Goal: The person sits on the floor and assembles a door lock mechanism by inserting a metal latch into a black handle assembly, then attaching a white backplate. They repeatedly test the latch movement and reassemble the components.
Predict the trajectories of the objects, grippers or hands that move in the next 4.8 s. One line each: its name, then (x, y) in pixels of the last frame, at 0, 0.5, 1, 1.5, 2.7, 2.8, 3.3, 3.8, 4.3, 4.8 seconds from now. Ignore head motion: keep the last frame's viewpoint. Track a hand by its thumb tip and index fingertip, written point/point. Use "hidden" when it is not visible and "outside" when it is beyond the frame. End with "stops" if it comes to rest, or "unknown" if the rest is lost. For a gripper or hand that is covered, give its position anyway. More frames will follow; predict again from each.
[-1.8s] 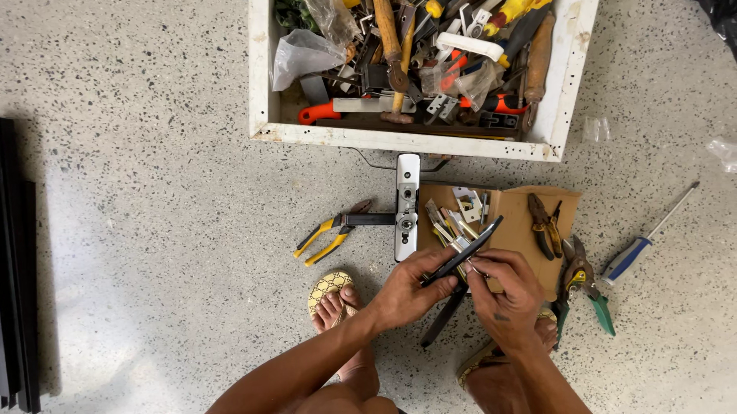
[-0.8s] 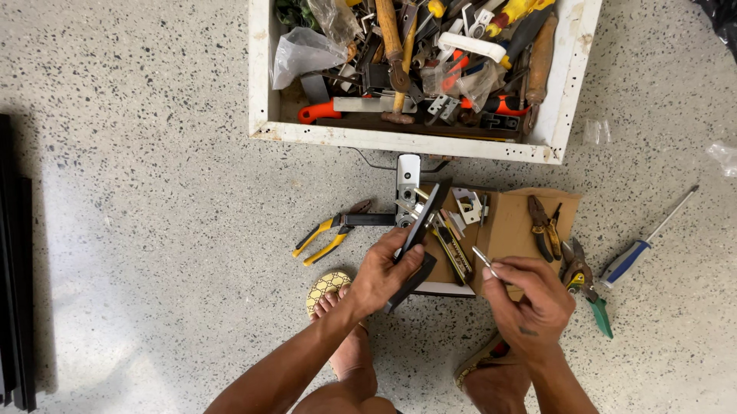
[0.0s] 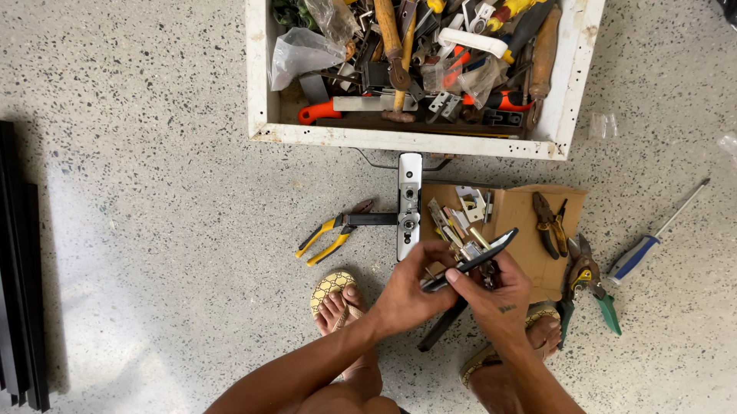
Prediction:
black lever handle with backplate and posts: (469, 263) (470, 269) (471, 264) (441, 249) (476, 258) (477, 257) (479, 255) (490, 258) (485, 260) (482, 258)
black lever handle with white backplate: (409, 208) (409, 208) (409, 208) (409, 208) (411, 207) (410, 206) (414, 222) (429, 244) (431, 250) (432, 253)
left hand: (454, 292)/(449, 247) (448, 245)/(450, 257) (444, 275)/(450, 277) (423, 245)/(457, 258) (407, 221)/(406, 193) (413, 205)/(406, 187) (412, 222)/(398, 215) (425, 245)/(425, 218) (432, 258)/(429, 241) (438, 263)/(428, 248)
right hand: (456, 273)/(468, 252) (448, 279)/(460, 253) (446, 278)/(453, 262) (517, 255)/(531, 232) (487, 263)/(468, 241) (485, 262)/(468, 240) (485, 265)/(471, 236) (495, 269)/(482, 240) (485, 280)/(482, 244) (479, 280)/(479, 241)

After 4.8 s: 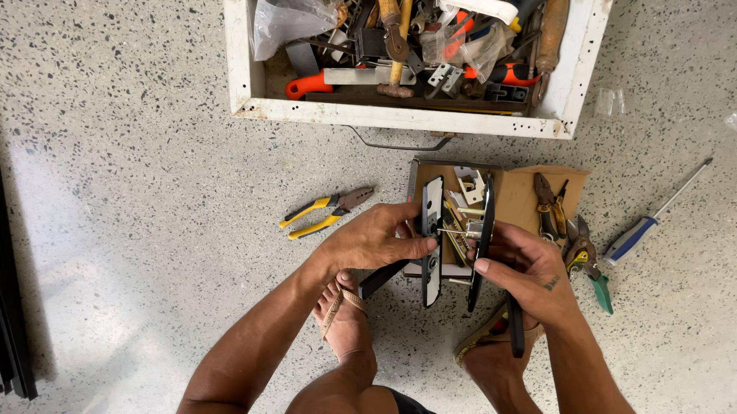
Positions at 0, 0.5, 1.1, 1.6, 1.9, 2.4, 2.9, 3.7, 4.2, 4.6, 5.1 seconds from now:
black lever handle with backplate and posts: (481, 244) (478, 241) (458, 247) (455, 247) (455, 246) (451, 247) (451, 247) (456, 247) (451, 247) (452, 246) (444, 252)
black lever handle with white backplate: (432, 240) (431, 238) (428, 246) (424, 244) (424, 244) (420, 245) (419, 245) (427, 245) (424, 245) (424, 244) (410, 248)
left hand: (436, 250)/(425, 233) (439, 248)/(422, 232) (436, 250)/(434, 235) (428, 246)/(431, 226) (428, 246)/(432, 226) (421, 247)/(428, 228) (418, 246)/(426, 225) (437, 248)/(435, 220) (437, 250)/(428, 220) (435, 245)/(431, 219) (418, 243)/(410, 222)
right hand: (477, 266)/(478, 226) (473, 268)/(476, 227) (451, 266)/(452, 234) (443, 265)/(442, 236) (444, 265)/(444, 235) (440, 266)/(438, 233) (436, 264)/(436, 232) (450, 263)/(439, 231) (446, 263)/(436, 230) (444, 261)/(436, 229) (434, 266)/(428, 235)

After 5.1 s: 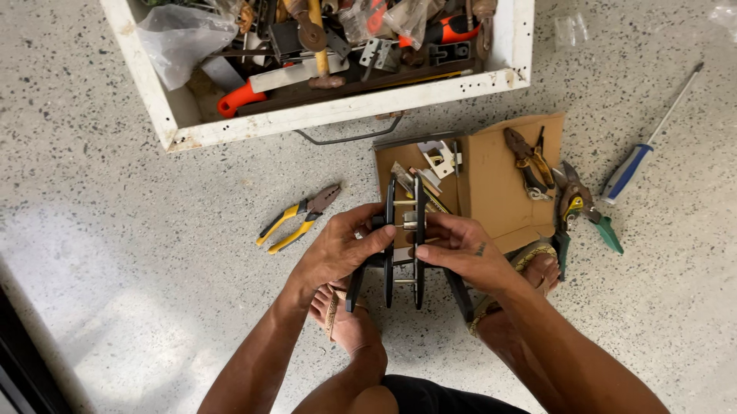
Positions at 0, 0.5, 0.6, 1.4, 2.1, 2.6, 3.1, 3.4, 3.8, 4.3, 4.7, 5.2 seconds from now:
black lever handle with backplate and posts: (419, 240) (481, 222) (484, 221) (506, 191) stops
black lever handle with white backplate: (389, 240) (375, 225) (377, 223) (398, 218) (409, 216) (410, 217) (384, 219) stops
strike plate with blue film: (438, 158) (438, 158) (438, 158) (438, 158) (435, 152) (445, 190) (419, 224) (390, 212) (371, 230) (367, 265) (363, 302) (356, 308)
metal door latch: (456, 159) (456, 159) (456, 159) (456, 159) (456, 159) (456, 159) (456, 159) (446, 165) (452, 171) (449, 218) (431, 228) (423, 229)
left hand: (395, 234)/(389, 210) (369, 206)/(382, 197) (371, 206)/(383, 199) (386, 209)/(382, 216) (396, 210)/(391, 207) (402, 216)/(383, 198) (396, 219)/(407, 210) (384, 212)/(388, 203) (358, 205)/(371, 199) (420, 240)/(412, 222) (416, 226)/(421, 208) (408, 230)/(409, 210)
right hand: (421, 252)/(410, 220) (490, 228)/(468, 205) (489, 225)/(470, 202) (505, 196)/(501, 184) (458, 172)/(442, 155) (458, 200)/(457, 183) (433, 224)/(424, 212) (449, 182)/(439, 167) (451, 173)/(453, 149) (484, 192)/(446, 171) (467, 200)/(439, 182) (460, 206)/(436, 184)

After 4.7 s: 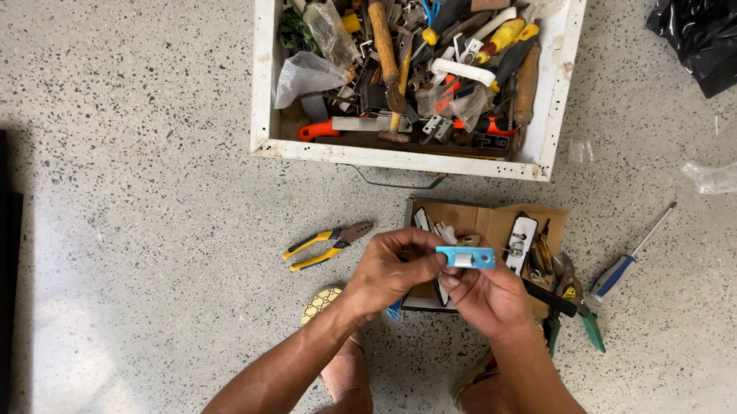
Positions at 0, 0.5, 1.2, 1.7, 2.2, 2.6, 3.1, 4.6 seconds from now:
metal door latch: (465, 256) (461, 256) (455, 265) (461, 269) (462, 270) (461, 270) (465, 272) (481, 265)
left hand: (441, 262)/(446, 249) (435, 263)/(437, 247) (424, 255)/(423, 242) (428, 256)/(426, 244) (429, 260)/(428, 246) (428, 259)/(424, 246) (427, 270)/(428, 259) (449, 276)/(454, 254)
right hand: (486, 253)/(461, 234) (479, 257)/(459, 235) (463, 277)/(466, 250) (473, 281)/(473, 251) (473, 280)/(473, 252) (473, 284)/(474, 254) (486, 275)/(477, 247) (492, 268)/(486, 235)

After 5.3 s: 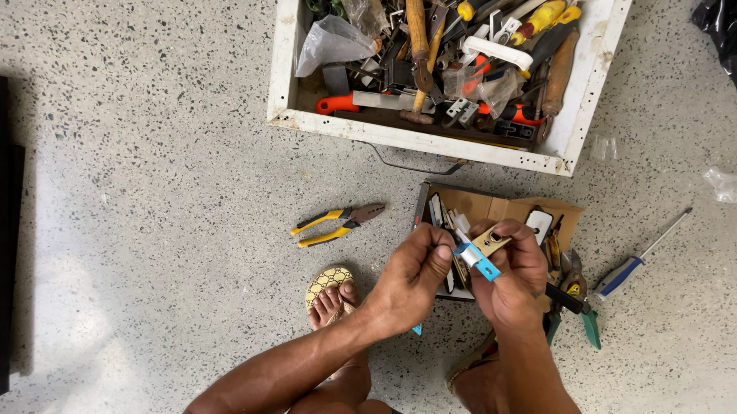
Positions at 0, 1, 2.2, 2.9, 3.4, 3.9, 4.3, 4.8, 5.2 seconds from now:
strike plate with blue film: (417, 329) (404, 336) hidden hidden hidden hidden hidden (385, 297) (385, 302)
metal door latch: (483, 250) (474, 241) (478, 242) (490, 238) (487, 241) (514, 238) (507, 267) (475, 255) (467, 262)
scrap of blue protective film: hidden (462, 263) (380, 198) stops
left hand: (451, 248)/(451, 254) (455, 275)/(460, 277) (475, 269)/(471, 253) (496, 274)/(506, 248) (480, 264)/(476, 249) (481, 313)/(479, 303) (424, 229)/(426, 224) (430, 241)/(429, 230) (449, 253)/(450, 238)
right hand: (502, 253)/(498, 229) (484, 242)/(486, 231) (492, 254)/(491, 240) (509, 250)/(506, 232) (502, 253)/(502, 239) (525, 249)/(526, 225) (533, 266)/(523, 244) (477, 269)/(508, 249) (464, 271)/(494, 253)

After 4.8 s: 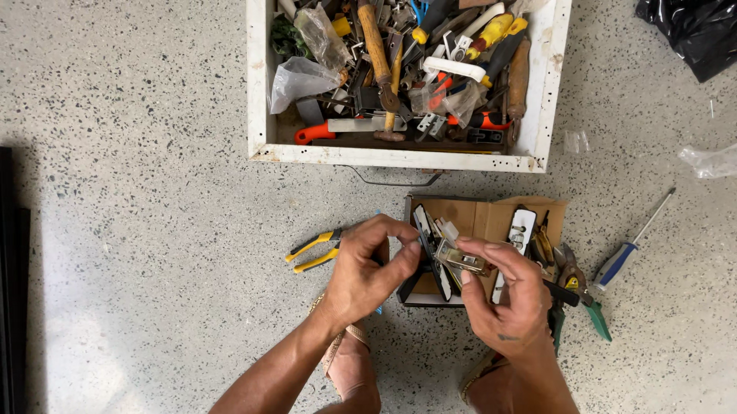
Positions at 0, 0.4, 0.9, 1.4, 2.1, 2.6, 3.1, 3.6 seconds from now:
metal door latch: (461, 258) (454, 265) (455, 258) (465, 259) (454, 258) (438, 251) (447, 254) (443, 247)
left hand: (416, 249)/(414, 239) (435, 259)/(435, 244) (414, 249)/(413, 253) (416, 257)/(412, 241) (435, 262)/(443, 227) (417, 249)/(428, 220) (423, 263)/(429, 222) (423, 263)/(422, 225)
right hand: (465, 271)/(489, 247) (453, 275)/(476, 253) (459, 269)/(490, 256) (470, 275)/(512, 260) (469, 276)/(488, 251) (459, 287)/(478, 268) (450, 288)/(503, 298) (439, 281)/(488, 295)

